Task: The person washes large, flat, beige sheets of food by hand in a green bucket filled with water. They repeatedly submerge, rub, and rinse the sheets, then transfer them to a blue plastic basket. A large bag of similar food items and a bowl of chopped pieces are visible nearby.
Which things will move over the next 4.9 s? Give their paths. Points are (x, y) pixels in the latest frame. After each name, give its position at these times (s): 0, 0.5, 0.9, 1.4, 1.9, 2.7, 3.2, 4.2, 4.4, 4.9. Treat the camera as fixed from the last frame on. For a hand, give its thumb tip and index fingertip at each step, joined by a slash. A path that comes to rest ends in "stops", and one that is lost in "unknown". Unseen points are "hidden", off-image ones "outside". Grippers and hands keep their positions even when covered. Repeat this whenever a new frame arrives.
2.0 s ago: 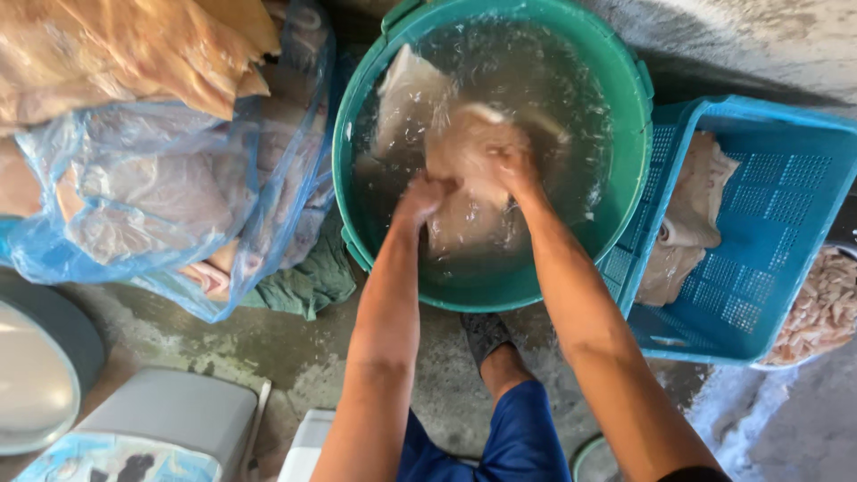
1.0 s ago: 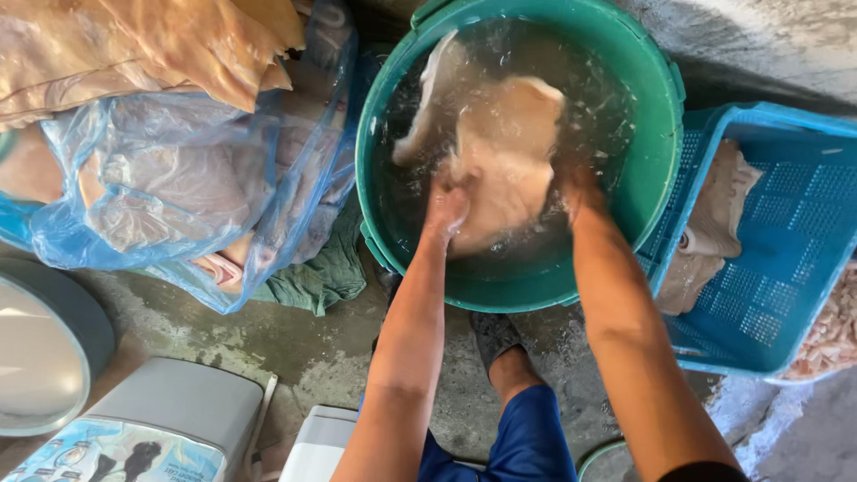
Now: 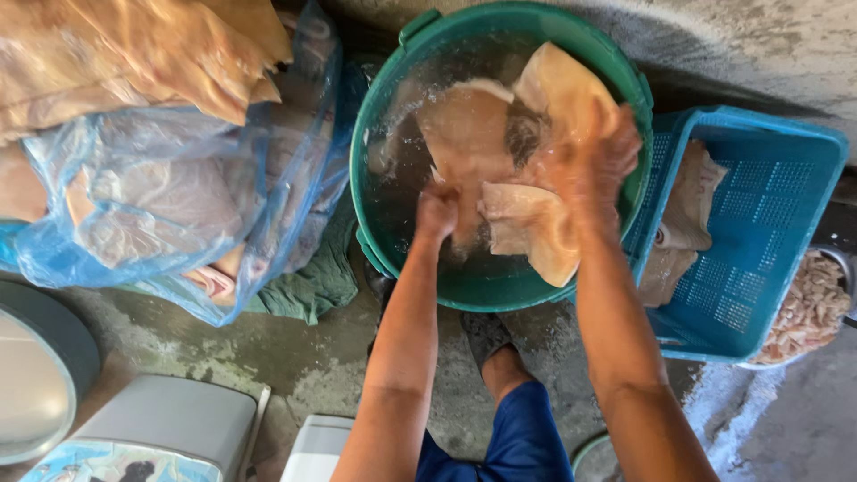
beige pork skin sheets: (498, 161) (515, 159) (499, 173) (520, 158) (491, 173) (505, 164) (500, 187) (495, 210) (487, 198) (551, 183)
left hand: (458, 186)/(453, 187) (458, 199)/(453, 186) (472, 192)/(476, 181) (457, 193)/(459, 189) (466, 194)/(462, 201) (472, 189)/(470, 191) (449, 163)/(469, 174) (470, 195)/(466, 198) (465, 188)/(466, 190) (572, 213)/(562, 183)
right hand: (557, 142)/(565, 106) (401, 156)/(392, 148) (488, 259)/(499, 260) (644, 164)/(671, 142) (454, 128)/(487, 90) (466, 214)/(486, 188) (514, 95)/(523, 81) (516, 161)/(530, 153) (496, 171)/(501, 169) (613, 231)/(657, 169)

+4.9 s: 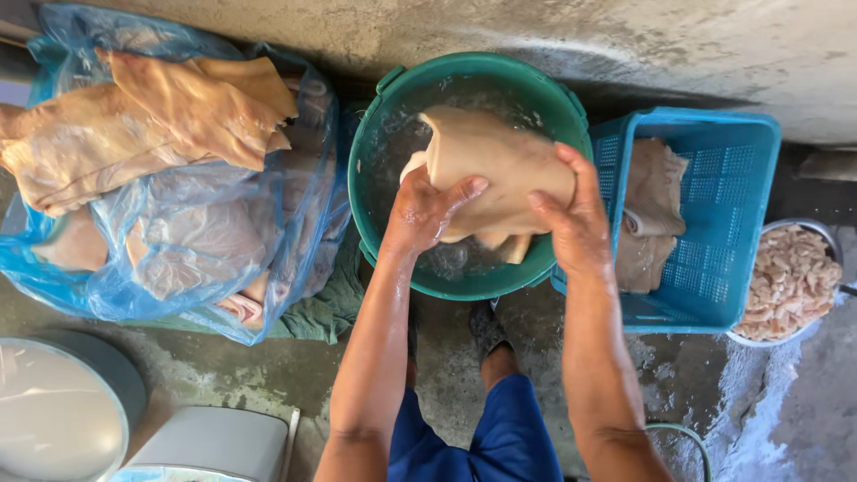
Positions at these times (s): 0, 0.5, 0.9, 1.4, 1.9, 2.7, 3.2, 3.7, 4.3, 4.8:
beige pork skin sheets: (495, 174) (521, 180) (576, 223) (779, 292) (740, 318) (641, 214) (668, 199) stops
beige pork skin sheets: hidden hidden (497, 177) (497, 177) (497, 177) (497, 177) (497, 177) (497, 177) (492, 169) (461, 188)
left hand: (484, 181)/(481, 165) (512, 214)/(504, 209) (584, 246)/(568, 241) (781, 332)/(760, 320) (744, 326)/(738, 318) (636, 282)/(623, 264) (660, 259)/(672, 237) (565, 195)/(572, 166) (446, 184)/(431, 181) (445, 181)/(454, 181)
right hand: (532, 196)/(561, 146) (570, 222)/(590, 186) (644, 256)/(654, 226) (854, 371)/outside (791, 352)/(795, 332) (666, 277)/(670, 272) (670, 249)/(671, 242) (566, 182)/(575, 166) (517, 183)/(518, 180) (486, 233)/(481, 202)

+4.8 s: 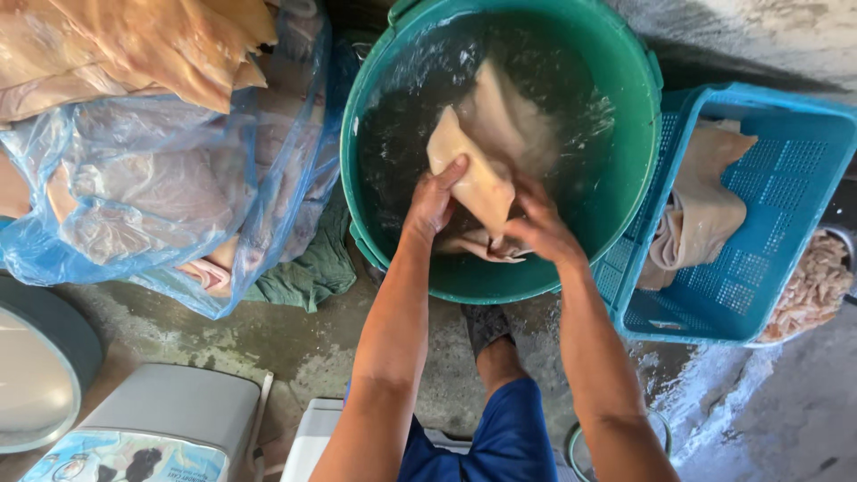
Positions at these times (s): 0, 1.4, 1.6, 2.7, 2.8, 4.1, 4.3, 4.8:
beige pork skin sheets: (482, 167) (461, 132) (470, 149) (465, 172) (459, 157) (457, 142) (472, 141) (531, 166)
left hand: (462, 154)/(470, 151) (450, 202)/(460, 202) (464, 203)/(436, 187) (447, 140)/(444, 130) (441, 133)/(433, 123) (420, 179)/(403, 158) (412, 178)/(377, 153) (453, 163)/(487, 171)
right hand: (505, 225)/(501, 182) (548, 90)/(538, 88) (504, 114)/(498, 110) (512, 129)/(517, 105) (502, 155)/(506, 137) (486, 158)/(490, 149) (523, 140)/(526, 124) (592, 172)/(624, 121)

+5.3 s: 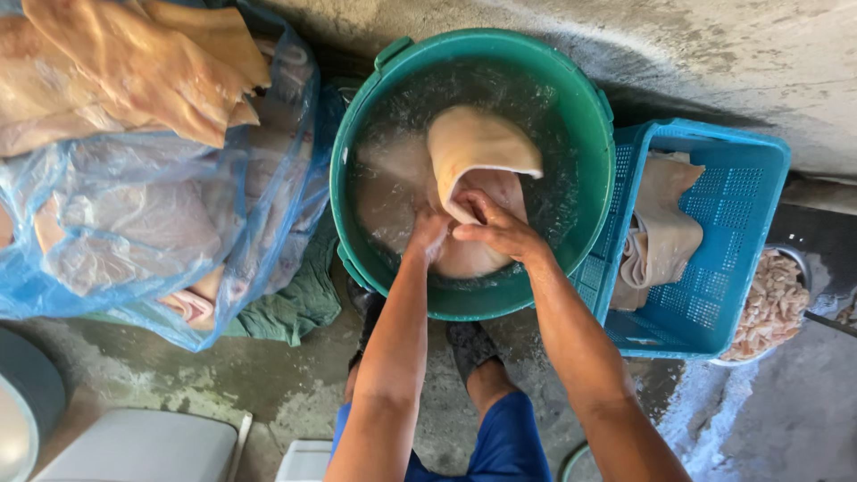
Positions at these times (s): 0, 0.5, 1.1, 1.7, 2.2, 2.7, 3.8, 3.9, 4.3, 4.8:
beige pork skin sheets: (479, 181) (467, 193) (461, 207) (434, 186) (450, 185) (538, 188) (461, 183) (463, 190) (477, 195) (704, 230)
left hand: (453, 199)/(429, 181) (451, 198)/(443, 188) (445, 193)/(458, 191) (399, 184)/(395, 179) (407, 182)/(409, 185) (412, 188)/(404, 192) (416, 190)/(431, 192) (433, 196)/(439, 197) (464, 232)/(420, 225) (644, 246)/(618, 162)
right hand: (459, 231)/(454, 199) (481, 183)/(471, 169) (480, 194)/(473, 188) (459, 178)/(468, 158) (516, 174)/(517, 173) (638, 219)/(632, 185) (452, 152)/(471, 131) (454, 157)/(480, 137) (497, 223)/(523, 191) (729, 238)/(784, 207)

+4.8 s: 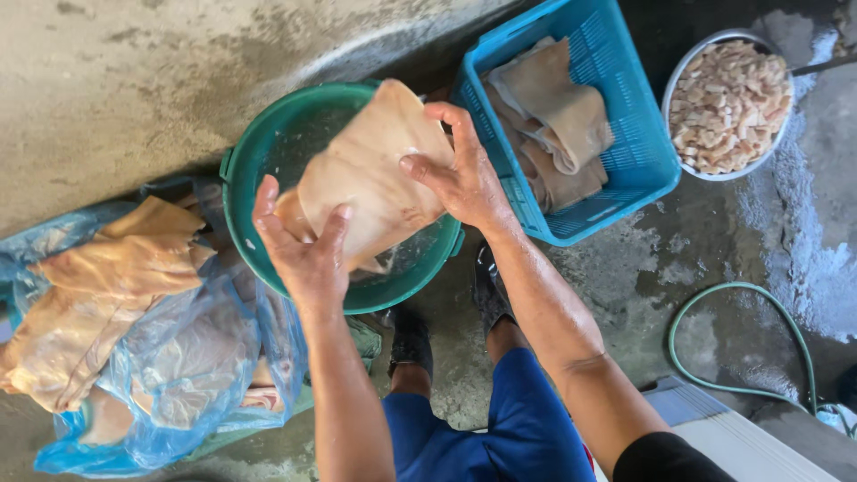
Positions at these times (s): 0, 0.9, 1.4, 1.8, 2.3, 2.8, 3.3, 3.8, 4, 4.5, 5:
beige pork skin sheets: (372, 174) (401, 175) (399, 204) (498, 171) (611, 144) (569, 61) (522, 125) (516, 119) stops
beige pork skin sheets: hidden hidden hidden (325, 232) (325, 232) (325, 232) (325, 232) (325, 232) (325, 232) (325, 232) (365, 212)
left hand: (347, 213)/(276, 182) (370, 223)/(341, 215) (367, 229)/(344, 222) (475, 207)/(458, 195) (571, 160)/(560, 147) (557, 128)/(540, 97) (529, 185)/(502, 168) (516, 146)/(512, 116) (433, 169)/(423, 147) (316, 231)/(287, 221) (356, 228)/(349, 226)
right hand: (405, 162)/(430, 109) (442, 176)/(457, 124) (432, 190)/(440, 154) (556, 176)/(569, 140) (656, 142)/(664, 118) (622, 103)/(628, 80) (558, 154)/(561, 134) (527, 141)/(523, 128) (443, 163)/(437, 152) (325, 224)/(319, 192) (374, 200)/(380, 187)

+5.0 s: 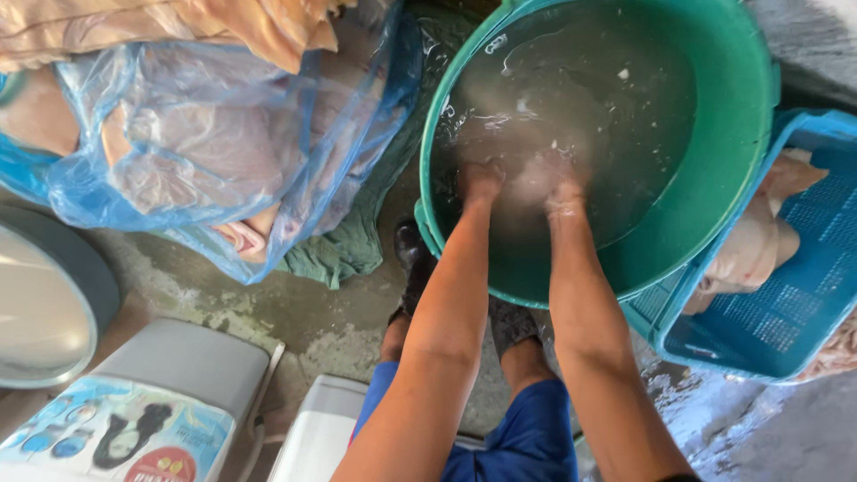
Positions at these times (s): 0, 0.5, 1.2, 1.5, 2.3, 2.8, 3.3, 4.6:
beige pork skin sheets: (522, 161) (591, 201) (551, 165) (572, 139) (508, 163) (503, 144) (533, 154) (597, 190)
left hand: (502, 169)/(488, 154) (503, 108)/(524, 120) (517, 141)/(524, 142) (555, 164)/(536, 145) (503, 146)/(493, 143) (506, 143)/(487, 129) (524, 168)/(520, 154) (621, 211)/(608, 175)
right hand: (542, 160)/(554, 150) (615, 227)/(620, 209) (517, 188)/(526, 127) (586, 106)/(613, 73) (558, 134)/(567, 139) (565, 140)/(570, 140) (591, 154)/(587, 151) (642, 201)/(618, 177)

